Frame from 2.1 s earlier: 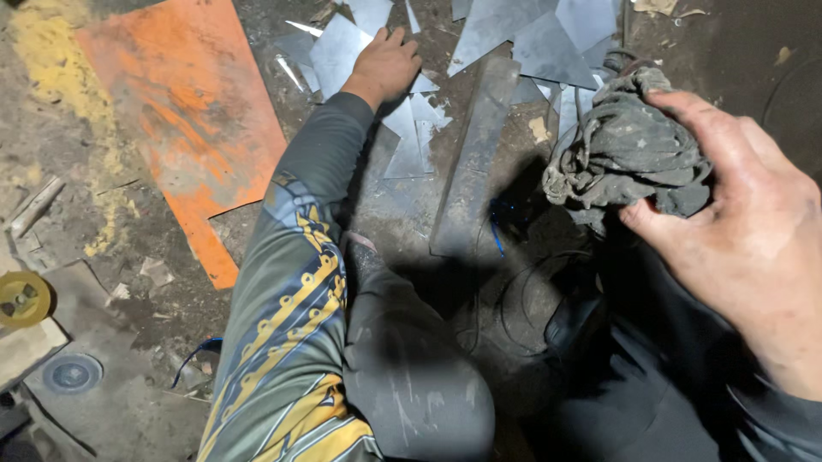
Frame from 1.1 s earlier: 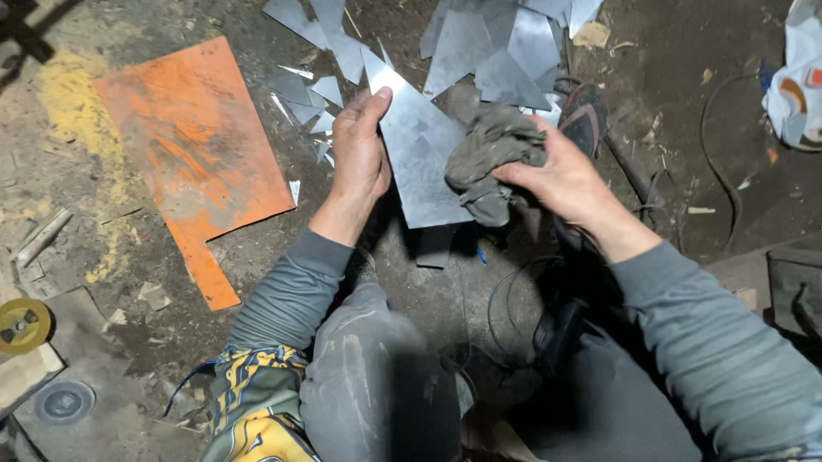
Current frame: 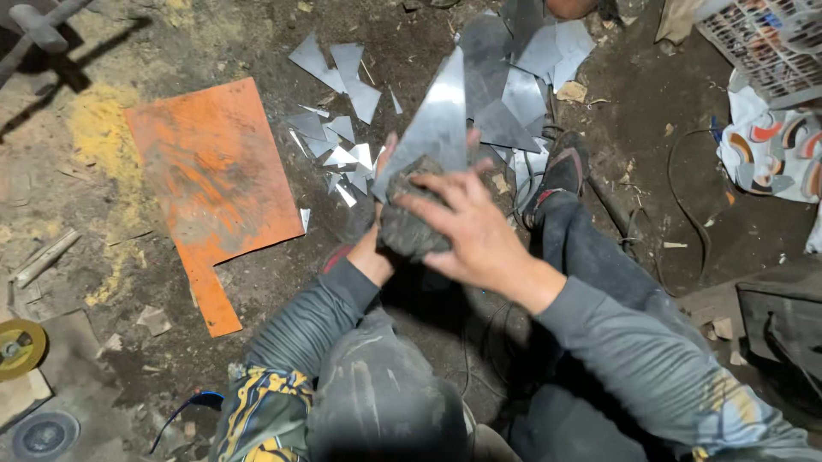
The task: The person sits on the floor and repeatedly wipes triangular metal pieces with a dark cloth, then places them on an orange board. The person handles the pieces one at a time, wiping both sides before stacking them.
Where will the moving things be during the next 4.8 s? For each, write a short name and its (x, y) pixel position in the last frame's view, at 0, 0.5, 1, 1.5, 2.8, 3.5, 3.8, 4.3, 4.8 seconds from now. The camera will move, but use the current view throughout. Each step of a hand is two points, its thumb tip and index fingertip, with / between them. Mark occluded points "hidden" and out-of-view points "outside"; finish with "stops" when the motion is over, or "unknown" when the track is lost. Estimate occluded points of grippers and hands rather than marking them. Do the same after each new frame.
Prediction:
dark gray cloth: (414, 212) (384, 242) (386, 294) (443, 164) (530, 116) (515, 139) (464, 168) (426, 191) (634, 160)
kite-shaped metal piece: (430, 139) (435, 168) (417, 191) (408, 217) (410, 236) (388, 195) (381, 173) (380, 164) (444, 217)
left hand: (389, 142)/(454, 138) (398, 162)/(457, 154) (396, 150)/(454, 152) (391, 166)/(447, 160) (394, 200)/(451, 205) (359, 156)/(377, 150) (346, 157)/(357, 138) (361, 160)/(391, 154) (451, 182)/(443, 174)
right hand: (426, 256)/(403, 201) (425, 274)/(386, 227) (418, 330)/(374, 299) (472, 202)/(440, 152) (536, 123)/(555, 84) (530, 149)/(534, 110) (481, 204)/(482, 146) (433, 231)/(420, 182) (656, 164)/(670, 143)

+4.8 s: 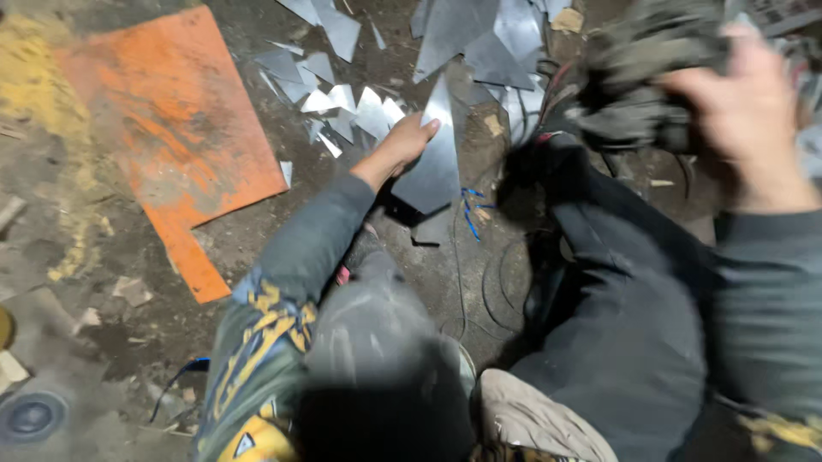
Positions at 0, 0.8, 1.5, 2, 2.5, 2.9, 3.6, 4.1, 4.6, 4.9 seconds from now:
dark gray cloth: (642, 80) (449, 135) (434, 112) (389, 154) (475, 116) (465, 136) (458, 149) (449, 128) (554, 124) (561, 134)
kite-shaped metal piece: (430, 160) (415, 162) (398, 164) (419, 140) (405, 154) (339, 162) (156, 170) (225, 148) stops
kite-shaped metal piece: (497, 62) (497, 62) (497, 62) (497, 62) (497, 62) (497, 62) (497, 62) (497, 62) (543, 58) (516, 73)
left hand: (437, 119)/(428, 112) (370, 133)/(349, 122) (383, 181)/(386, 181) (381, 190)/(382, 189) (371, 167)/(348, 154) (311, 164)/(315, 160) (160, 200)/(164, 201) (320, 145)/(330, 155) (525, 67)/(504, 59) (500, 75)/(510, 56)
right hand: (668, 82)/(687, 55) (455, 156)/(455, 119) (431, 143)/(427, 121) (408, 178)/(396, 157) (486, 123)/(493, 98) (477, 145)/(488, 125) (457, 152)/(468, 131) (460, 123)/(481, 108) (560, 116)/(549, 113) (573, 120)/(564, 115)

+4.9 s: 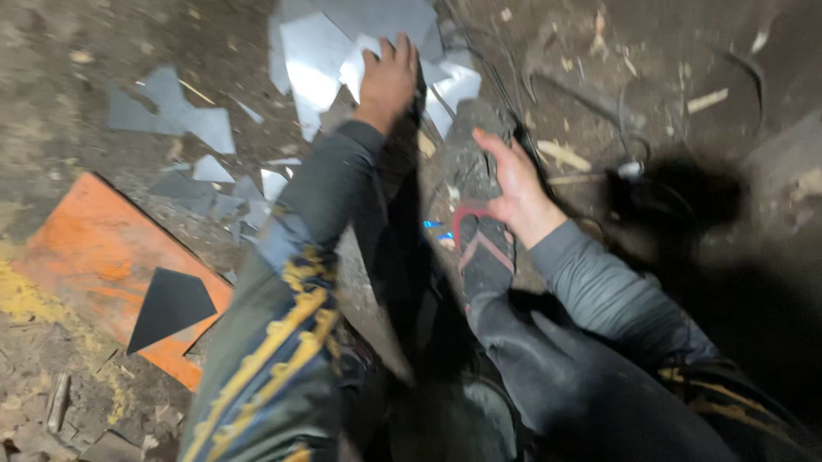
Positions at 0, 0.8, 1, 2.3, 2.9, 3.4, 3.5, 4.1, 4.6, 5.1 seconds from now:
dark gray cloth: (473, 154) (496, 103) (413, 148) (329, 224) (273, 227) (262, 259) (209, 335) (234, 326) (298, 251) (256, 272)
kite-shaped metal piece: (417, 67) (361, 65) (340, 132) (236, 285) (249, 268) (294, 251) (298, 243) (317, 268) (312, 264) (326, 279)
long flat metal bar: (383, 216) (383, 216) (383, 216) (353, 249) (324, 268) (210, 282) stops
left hand: (407, 70)/(408, 40) (315, 57)/(302, 59) (266, 179)/(265, 168) (174, 363)/(174, 340) (153, 358)/(159, 326) (196, 307)/(239, 279) (207, 298)/(249, 274) (226, 319)/(261, 299) (210, 340)/(263, 293) (230, 336)/(279, 303)
right hand: (477, 134)/(471, 124) (482, 95)/(508, 64) (409, 142)/(417, 97) (338, 249)/(334, 192) (294, 253)/(268, 197) (240, 249)/(236, 213) (248, 347)/(226, 327) (260, 343)/(247, 320) (293, 250)/(291, 228) (278, 284)/(275, 263)

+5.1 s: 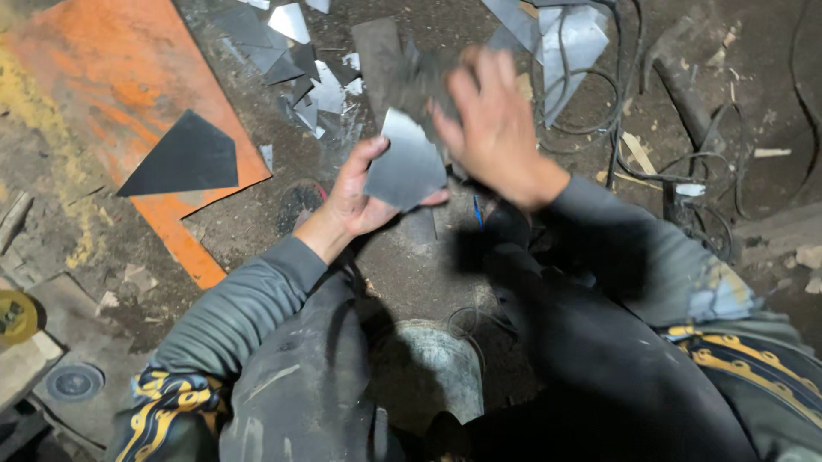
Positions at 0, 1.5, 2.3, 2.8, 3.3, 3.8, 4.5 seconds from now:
dark gray cloth: (430, 83) (392, 108) (379, 125) (425, 80) (496, 91) (484, 119) (497, 117)
kite-shaped metal piece: (406, 157) (406, 112) (363, 89) (361, 168) (192, 95) (121, 88) (151, 79)
left hand: (382, 135)/(431, 130) (370, 113)/(417, 110) (331, 108)/(385, 81) (382, 136)/(427, 125) (215, 112)/(219, 105) (159, 100)/(175, 111) outside
right hand: (442, 109)/(460, 81) (404, 142)/(414, 106) (402, 157)/(406, 122) (442, 93)/(458, 71) (509, 85)/(529, 77) (488, 110)/(509, 94) (499, 108)/(517, 89)

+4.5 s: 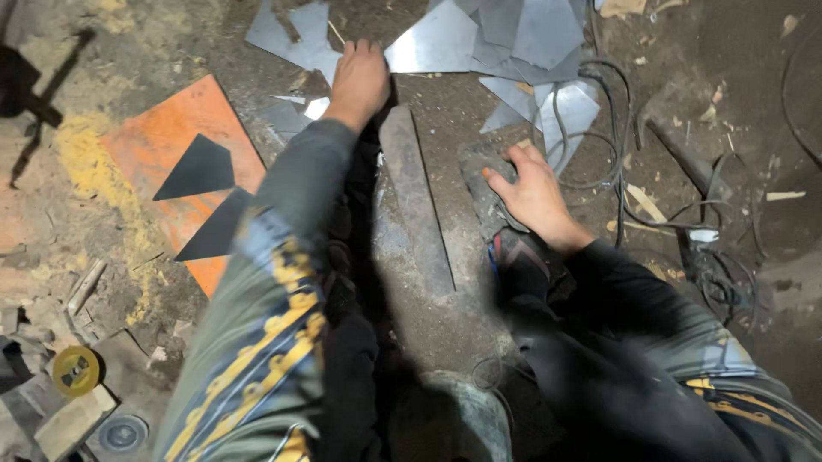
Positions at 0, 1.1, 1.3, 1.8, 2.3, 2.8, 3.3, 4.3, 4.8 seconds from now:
dark gray cloth: (488, 182) (391, 210) (434, 141) (473, 115) (446, 184) (415, 249) (381, 237) (424, 200) (406, 184)
kite-shaped metal piece: (434, 44) (424, 166) (407, 183) (413, 197) (392, 220) (330, 194) (356, 189) (390, 172) (372, 206)
left hand: (377, 78)/(376, 61) (387, 225)/(394, 216) (389, 229)/(394, 220) (378, 239)/(383, 225) (371, 234)/(378, 224) (356, 219)/(346, 150) (334, 178)/(395, 178) (392, 188)/(397, 170) (354, 177)/(400, 166)
right hand: (488, 175)/(504, 157) (415, 223)/(421, 197) (427, 172)/(442, 154) (475, 105)/(492, 95) (443, 166)/(457, 141) (414, 205)/(397, 214) (396, 251)/(380, 208) (430, 178)/(423, 155) (397, 193)/(410, 161)

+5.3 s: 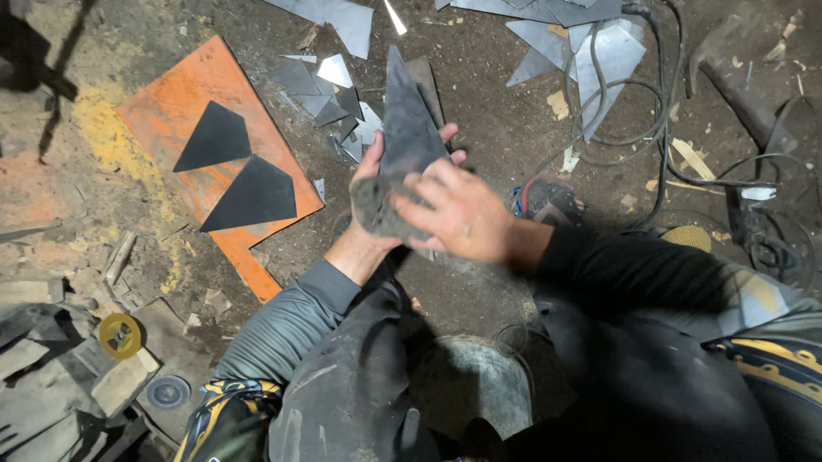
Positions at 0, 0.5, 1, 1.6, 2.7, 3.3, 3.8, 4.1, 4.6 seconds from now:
dark gray cloth: (385, 208) (392, 203) (432, 124) (464, 125) (488, 166) stops
kite-shaped metal piece: (408, 128) (409, 132) (410, 207) (402, 218) (242, 188) (254, 193) (246, 170) (224, 151) (234, 164)
left hand: (369, 131)/(434, 118) (367, 135)/(436, 124) (391, 156)/(439, 163) (380, 188)/(418, 189) (216, 207)/(222, 200) (236, 217)/(239, 216) (217, 185)/(227, 187) (205, 180)/(213, 177) (216, 188)/(221, 185)
right hand: (420, 244)/(394, 198) (423, 246)/(401, 201) (442, 163)/(446, 117) (463, 144)/(473, 119) (482, 153)/(496, 132) (479, 157)/(492, 131) (482, 157)/(497, 131) stops

